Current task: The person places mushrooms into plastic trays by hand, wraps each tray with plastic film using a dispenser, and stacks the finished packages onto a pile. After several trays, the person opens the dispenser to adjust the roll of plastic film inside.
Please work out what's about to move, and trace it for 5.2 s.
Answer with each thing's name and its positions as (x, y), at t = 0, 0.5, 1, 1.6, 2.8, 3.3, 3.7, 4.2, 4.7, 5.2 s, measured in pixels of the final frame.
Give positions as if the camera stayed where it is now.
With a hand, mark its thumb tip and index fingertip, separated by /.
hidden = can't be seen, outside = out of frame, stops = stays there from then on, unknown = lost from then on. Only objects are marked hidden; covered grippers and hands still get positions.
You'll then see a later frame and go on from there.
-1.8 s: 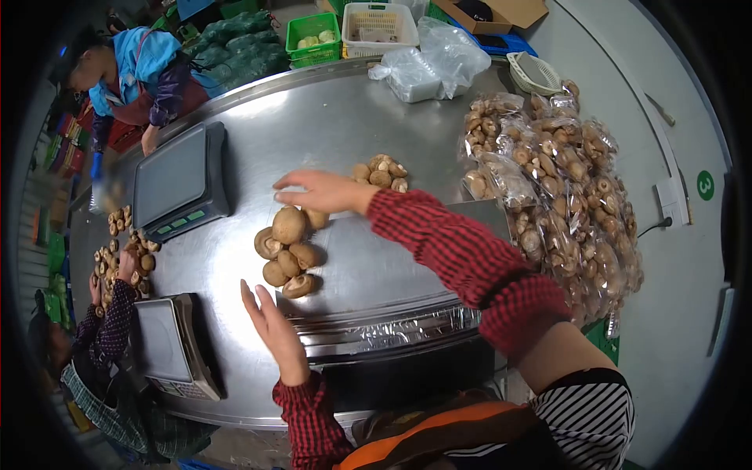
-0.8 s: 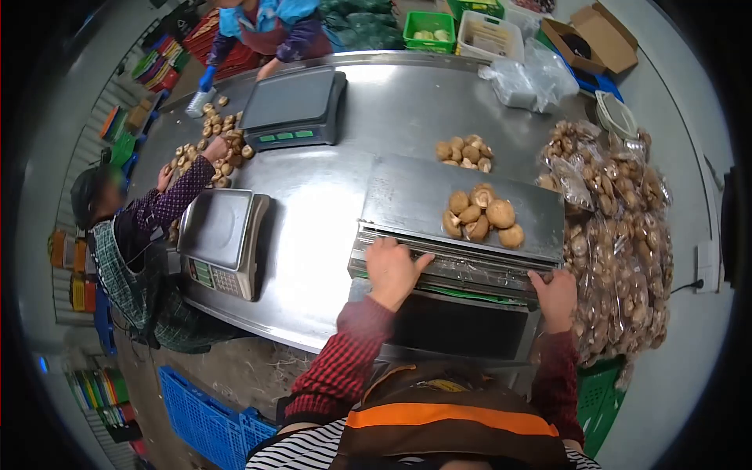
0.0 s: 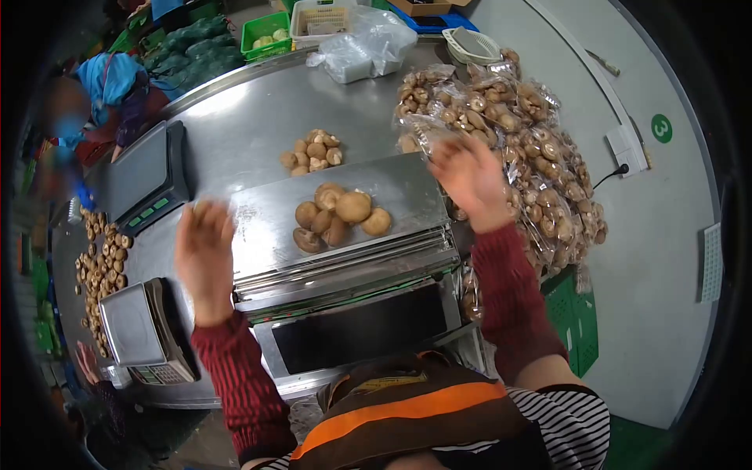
clear tray of mushrooms: (340, 217) (342, 223) (350, 222) (386, 340) (514, 225) hidden hidden hidden hidden hidden
clear tray of mushrooms: (311, 153) (311, 153) (311, 153) (311, 153) (311, 153) (311, 153) (312, 140) (359, 208) stops
clear plastic wrapping film: (341, 217) (346, 222) (349, 222) (363, 274) (363, 274) (363, 274) (363, 274) (363, 274) (370, 265) (351, 204)
left hand: (196, 207)/(215, 210) (324, 256)/(298, 202) (282, 226)/(284, 239) (333, 323)/(326, 336) (414, 282)/(436, 290) (266, 137)/(260, 152) (282, 131)/(282, 146) (301, 184)/(309, 205) (311, 278)/(303, 295) (303, 180)/(303, 178)
right hand: (457, 135)/(443, 145) (375, 163)/(378, 184) (408, 188)/(398, 193) (455, 326)/(454, 334) (544, 253)/(544, 241) (359, 107)/(359, 116) (321, 115)/(335, 123) (396, 176)/(398, 185) (437, 245)/(445, 253) (405, 137)/(392, 144)

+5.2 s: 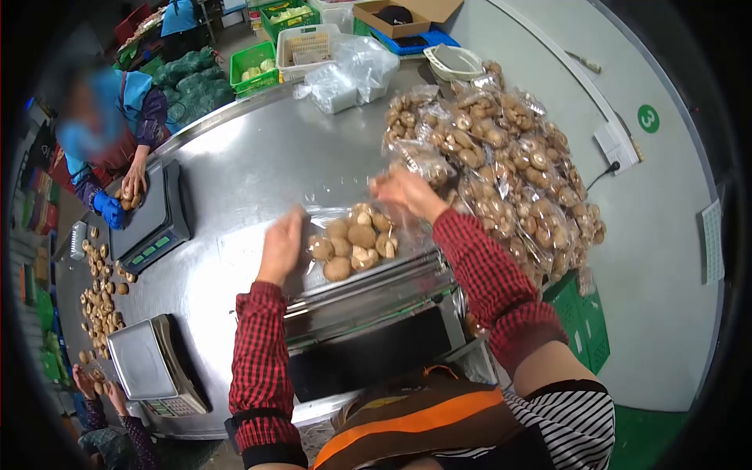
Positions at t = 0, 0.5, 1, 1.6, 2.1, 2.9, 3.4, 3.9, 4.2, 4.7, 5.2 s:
clear tray of mushrooms: (354, 241) (351, 248) (369, 265) (407, 371) (418, 414) hidden hidden hidden hidden hidden hidden
clear tray of mushrooms: (129, 197) (129, 197) (129, 197) (129, 197) (129, 197) (129, 197) (129, 197) (258, 220) (278, 237) (320, 254) (310, 258)
clear plastic wrapping film: (347, 235) (353, 247) (368, 260) (344, 290) stops
left hand: (297, 218)/(298, 215) (326, 278)/(308, 244) (308, 271)/(304, 289) (348, 358)/(339, 369) (407, 369)/(411, 371) (285, 356)/(282, 348) (230, 359)/(245, 357) (245, 270)/(193, 266) (275, 269)/(236, 242) (309, 288)/(279, 230) (288, 319)/(271, 330)
right hand: (393, 166)/(381, 173) (384, 209)/(400, 224) (422, 233)/(416, 243) (465, 349)/(462, 357) (421, 405)/(409, 397) (505, 231)/(483, 233) (427, 233)/(419, 242) (227, 197)/(228, 194) (262, 210)/(260, 200) (332, 222)/(335, 208) (394, 278)/(414, 274)

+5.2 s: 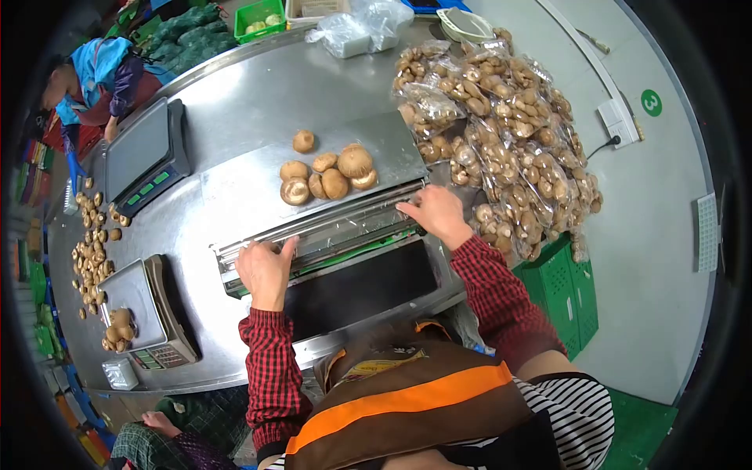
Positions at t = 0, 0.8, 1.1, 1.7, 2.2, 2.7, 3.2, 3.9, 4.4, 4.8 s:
small brown mushroom: (304, 142) (304, 142) (304, 142) (304, 142) (304, 142) (238, 106) (200, 87) (305, 161) (323, 159) (323, 159)
clear plastic wrapping film: (347, 229) (314, 236) (314, 236) (314, 236) (314, 236) (314, 236) (314, 236) (314, 236) (314, 236) (341, 225)
left hand: (292, 242)/(273, 255) (177, 294)/(183, 296) (178, 281)/(180, 285) (187, 252)/(192, 256) (195, 199)/(195, 203) (196, 204)/(194, 206) (195, 204)/(196, 208) (166, 244)/(174, 247) (211, 252)/(211, 256) (291, 234)/(281, 249)
right hand: (403, 204)/(423, 203) (274, 112)/(270, 90) (246, 98)/(247, 80) (270, 94)/(274, 86) (237, 84)/(244, 72) (198, 87)/(195, 73) (208, 92)/(218, 85) (293, 182)/(307, 151) (372, 153)/(379, 151) (397, 201)/(408, 209)

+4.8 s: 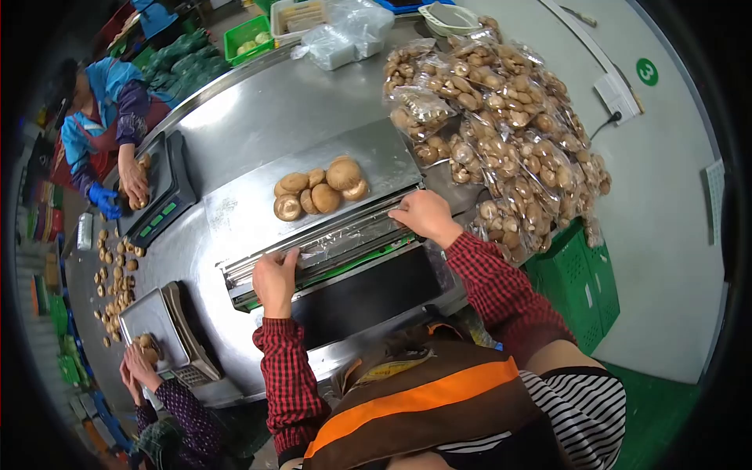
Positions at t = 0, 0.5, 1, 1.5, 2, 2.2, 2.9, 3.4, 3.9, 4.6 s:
clear tray of mushrooms: (320, 189) (320, 189) (319, 197) (324, 203) (373, 306) (392, 313) (407, 363) hidden hidden hidden
clear tray of mushrooms: (135, 182) (135, 182) (135, 182) (135, 182) (135, 182) (135, 182) (135, 182) (135, 182) (135, 182) (231, 197)
small brown mushroom: (316, 177) (316, 177) (319, 182) (320, 187) (375, 289) (397, 301) hidden hidden hidden hidden
small brown mushroom: hidden hidden hidden hidden hidden hidden hidden (229, 195) (254, 190) (201, 163)
clear plastic wrapping film: (343, 239) (301, 175) (328, 198) (328, 203) (332, 247) stops
left hand: (294, 253)/(286, 268) (208, 174)/(224, 167) (303, 230)/(274, 190) (268, 221)/(277, 230) (317, 300)/(318, 314) (338, 293)/(329, 304) (396, 344)/(419, 348) (330, 300)/(342, 292) (207, 235)/(170, 231) (218, 216)/(185, 212)
right hand: (394, 210)/(407, 217) (367, 85)/(349, 97) (341, 148)/(361, 161) (376, 159)/(371, 168) (435, 283)/(439, 287) (452, 295)/(454, 300) (458, 354)/(449, 324) (539, 111)/(535, 112) (277, 199)/(270, 181) (219, 167)/(214, 155)

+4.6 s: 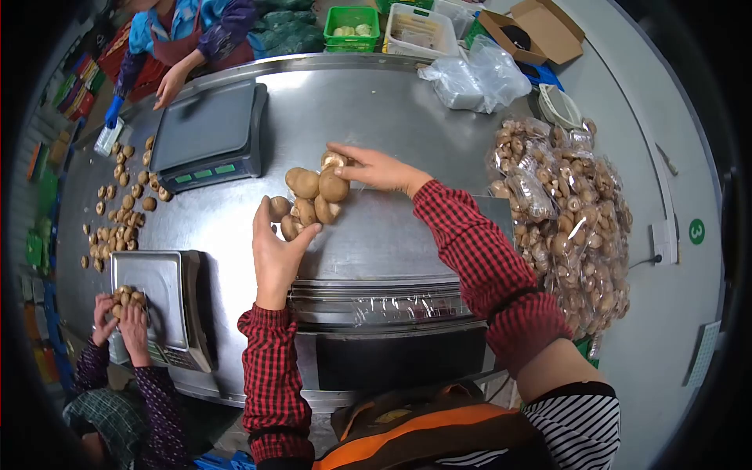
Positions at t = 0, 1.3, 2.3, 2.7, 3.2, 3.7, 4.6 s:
clear tray of mushrooms: (311, 195) (435, 245) (429, 245) (428, 248) (427, 245) (441, 354) (435, 444)
clear plastic wrapping film: (394, 308) (420, 302) (416, 238) (409, 237) (407, 231) (406, 254) (403, 299)
left hand: (316, 227)/(266, 198) (362, 307)/(354, 322) (403, 279)/(383, 227) (376, 253)/(370, 251) (368, 239)/(349, 244) (384, 330)/(378, 348) (457, 413)/(446, 412)
right hand: (341, 170)/(332, 149) (507, 296)/(507, 311) (470, 216)/(476, 238) (485, 226)/(469, 229) (486, 224)/(472, 231) (499, 348)/(483, 352) (414, 437)/(411, 423)

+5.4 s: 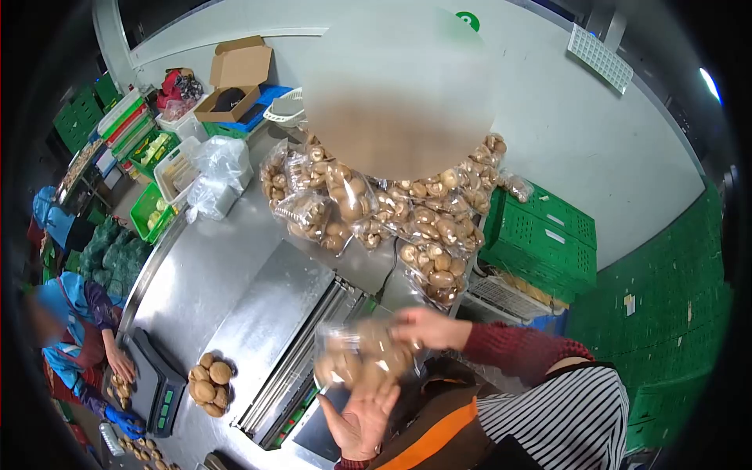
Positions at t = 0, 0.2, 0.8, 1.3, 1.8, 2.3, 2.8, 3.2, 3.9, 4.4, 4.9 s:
clear tray of mushrooms: (365, 356) (360, 139) hidden hidden hidden hidden hidden hidden hidden hidden hidden
clear tray of mushrooms: (209, 384) (209, 384) (211, 384) (268, 324) (265, 327) (265, 327) (274, 333) (275, 333) (379, 389) (426, 436) (375, 389)
clear plastic wrapping film: (310, 365) (310, 365) (310, 365) (310, 365) (315, 350) (256, 318) (284, 325) (282, 328) (310, 359) stops
left hand: (324, 392)/(366, 372) (294, 383)/(311, 364) (228, 389)/(180, 396) (279, 340)/(224, 333) (272, 391)/(278, 403) (187, 340)/(196, 329) (264, 367)/(233, 344) (251, 367)/(249, 368) (323, 411)/(331, 425) (386, 414)/(386, 410) (347, 388)/(372, 372)
right hand: (391, 332)/(384, 329) (388, 146)/(379, 156) (195, 381)/(182, 367) (262, 315)/(249, 294) (328, 308)/(340, 304) (254, 231)/(247, 247) (258, 290)/(280, 290) (283, 295)/(290, 294) (418, 341)/(424, 350) (403, 420)/(396, 423) (387, 345)/(381, 346)

